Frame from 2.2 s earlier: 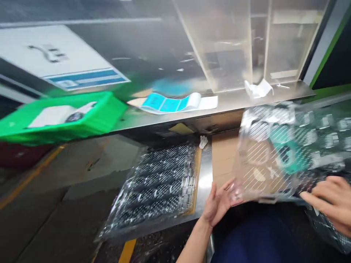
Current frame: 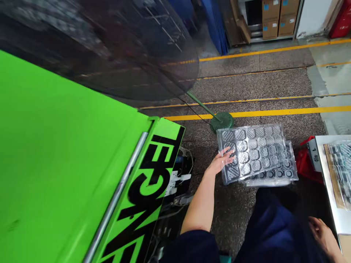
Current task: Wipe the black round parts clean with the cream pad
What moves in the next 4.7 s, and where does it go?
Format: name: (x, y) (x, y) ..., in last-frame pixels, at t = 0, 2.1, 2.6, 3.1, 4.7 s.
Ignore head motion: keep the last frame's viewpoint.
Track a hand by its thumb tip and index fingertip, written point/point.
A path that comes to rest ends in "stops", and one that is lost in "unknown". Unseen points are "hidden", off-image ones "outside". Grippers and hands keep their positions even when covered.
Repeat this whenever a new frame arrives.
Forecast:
clear plastic blister tray: (253, 152) hidden hidden (292, 175) hidden
right hand: (310, 225)/(307, 220) (309, 235)/(306, 234) (306, 239)/(302, 234) outside outside

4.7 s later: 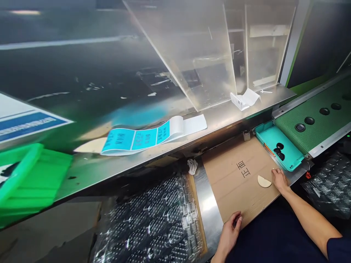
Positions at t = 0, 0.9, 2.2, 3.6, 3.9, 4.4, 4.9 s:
small twisted white cloth: hidden hidden (245, 178) (260, 174) (265, 173) (260, 165) hidden
black round part: (300, 127) (298, 126) (241, 184) (234, 185) (231, 185) (232, 187) (246, 204)
left hand: (242, 216)/(243, 213) (298, 127)/(293, 129) (248, 180)/(244, 173) (226, 183)/(232, 177) (226, 184)/(230, 178) (225, 185)/(231, 178) (238, 202)/(243, 196)
right hand: (274, 174)/(272, 170) (272, 175)/(270, 173) (246, 180)/(242, 177) (257, 171)/(255, 171) (261, 169)/(260, 168) (255, 160)/(255, 159) (247, 128)/(245, 126)

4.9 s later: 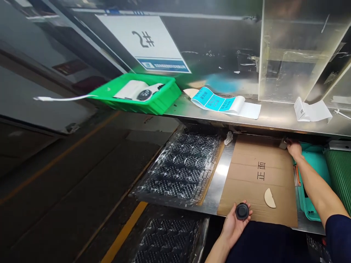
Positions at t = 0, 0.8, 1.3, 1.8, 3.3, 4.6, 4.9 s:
small twisted white cloth: hidden hidden (265, 181) (246, 190) (246, 191) (264, 179) (261, 178)
black round part: (242, 211) (241, 209) (242, 194) (243, 196) (243, 194) (241, 184) (241, 183)
left hand: (238, 202)/(245, 200) (238, 200)/(244, 199) (238, 189)/(244, 185) (242, 190)/(249, 187) (244, 186)/(249, 188) (237, 177)/(248, 176) (235, 176)/(248, 176)
right hand: (289, 142)/(287, 140) (286, 141)/(286, 142) (262, 176)/(260, 176) (246, 198)/(243, 195) (246, 189)/(245, 190) (263, 179)/(263, 180) (261, 179)/(261, 179)

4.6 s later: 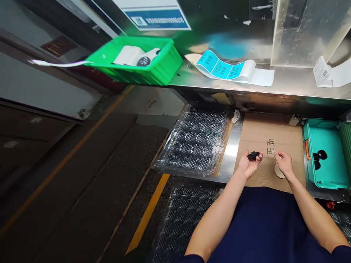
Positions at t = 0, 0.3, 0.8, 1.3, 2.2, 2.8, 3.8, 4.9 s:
cream half-round pad: (279, 172) (279, 172) (279, 172) (279, 172) (279, 172) (279, 172) (277, 169) (259, 158)
small twisted white cloth: (275, 153) (273, 151) (257, 161) (255, 160) (262, 157) (263, 160) (298, 172) (298, 172)
black round part: (253, 156) (253, 155) (255, 159) (257, 157) (257, 160) (257, 162) (253, 163) (254, 161)
left hand: (249, 150)/(260, 149) (247, 148)/(259, 149) (250, 149)/(261, 150) (253, 151)/(264, 152) (252, 151)/(262, 151) (253, 153)/(262, 153) (248, 156)/(255, 155) (257, 154)/(263, 152)
right hand: (275, 152)/(274, 154) (274, 151)/(273, 151) (258, 163)/(255, 162) (259, 164)/(257, 164) (261, 161)/(260, 163) (262, 165)/(260, 166) (276, 172)/(277, 165) (260, 162)/(256, 154)

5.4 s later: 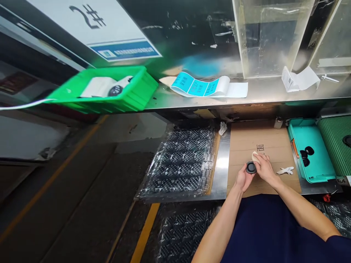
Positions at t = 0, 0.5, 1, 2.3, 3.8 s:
cream half-round pad: (256, 157) (251, 166) (256, 158) (257, 170) (266, 168)
black round part: (251, 167) (249, 169) (252, 166) (250, 169) (245, 164)
left hand: (246, 161)/(252, 160) (248, 161)/(255, 160) (246, 162)/(252, 160) (246, 162)/(251, 161) (247, 165)/(242, 159)
right hand: (255, 161)/(254, 154) (252, 166)/(251, 161) (254, 165)/(258, 154) (258, 170)/(258, 166) (266, 167)/(266, 165)

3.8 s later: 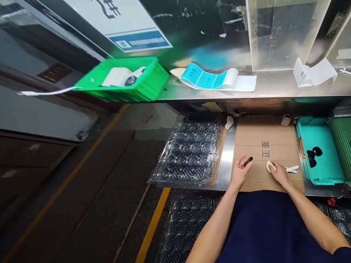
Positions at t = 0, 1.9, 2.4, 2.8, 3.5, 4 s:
cream half-round pad: (270, 167) (270, 181) (272, 181) (274, 181) (256, 153) (250, 159)
black round part: (248, 161) (241, 163) (243, 160) stops
black round part: outside outside outside (343, 148) (251, 160) (245, 161)
left hand: (251, 163)/(246, 156) (246, 165)/(242, 159) (340, 151)/(333, 142) (337, 149)/(329, 148) (249, 153)/(254, 153) (246, 152)/(253, 152)
right hand: (271, 165)/(270, 163) (271, 181)/(272, 178) unknown

